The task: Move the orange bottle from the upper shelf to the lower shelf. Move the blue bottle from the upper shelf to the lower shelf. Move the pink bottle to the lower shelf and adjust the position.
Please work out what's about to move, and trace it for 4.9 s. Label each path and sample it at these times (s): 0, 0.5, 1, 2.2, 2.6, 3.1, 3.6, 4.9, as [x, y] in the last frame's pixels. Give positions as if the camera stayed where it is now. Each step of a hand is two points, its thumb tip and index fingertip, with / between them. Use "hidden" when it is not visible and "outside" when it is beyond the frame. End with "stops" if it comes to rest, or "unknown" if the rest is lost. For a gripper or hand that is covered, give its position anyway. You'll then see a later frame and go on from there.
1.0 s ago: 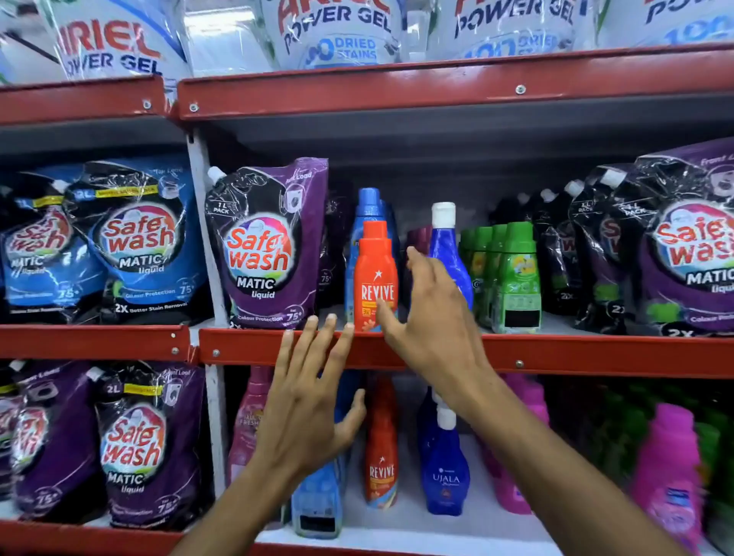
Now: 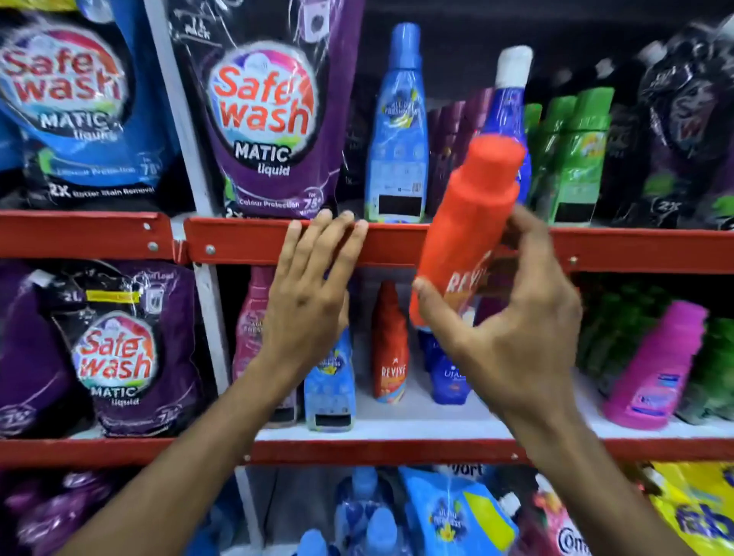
orange Revive bottle: [466, 233] [407, 388] [401, 393] stops
blue Ujala bottle with white cap: [501, 143] [501, 143] [501, 143] [509, 153] [592, 185] [487, 373] [469, 389] [475, 392]
pink Vanish bottle: [656, 367] [656, 367] [656, 367] [656, 367] [656, 367] [656, 367] [656, 367] [644, 375]
left hand: [330, 280]/[354, 218] [333, 290]/[353, 224] [364, 305]/[351, 235] [424, 303]/[427, 226] [428, 295]/[428, 217] [432, 295]/[430, 224] [442, 313]/[433, 231] [526, 497]/[518, 447]
right hand: [421, 279]/[496, 209] [388, 410]/[423, 372] [399, 395]/[436, 353] [475, 181]/[549, 120] [542, 237]/[646, 169] [461, 402]/[509, 356] [447, 418]/[490, 371] [611, 403]/[665, 402]

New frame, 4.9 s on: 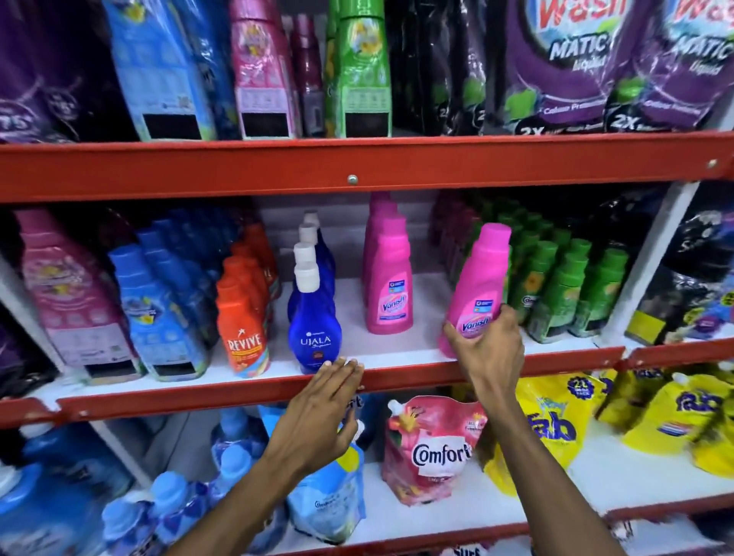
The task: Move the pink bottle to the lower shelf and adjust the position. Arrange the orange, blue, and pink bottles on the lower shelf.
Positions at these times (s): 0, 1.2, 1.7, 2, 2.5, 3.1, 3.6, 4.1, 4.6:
orange Revive bottle: [241, 329] [241, 329] [240, 330] [237, 331] [230, 327] [224, 331] stops
pink Vanish bottle: [477, 292] [386, 300] stops
left hand: [350, 416]/[356, 371] [222, 369]/[219, 355] [232, 368]/[224, 345] [228, 366]/[224, 345] [223, 365]/[220, 344] [246, 365]/[244, 354] [295, 357]/[288, 335] [293, 355]/[283, 332] [372, 354]/[357, 332]
right hand: [445, 322]/[497, 316] [265, 360]/[262, 339] [256, 365]/[247, 344] [249, 366]/[247, 340] [243, 365]/[241, 339] [325, 362]/[316, 345] [319, 356]/[327, 329] [314, 354]/[325, 325] [406, 349]/[420, 320]

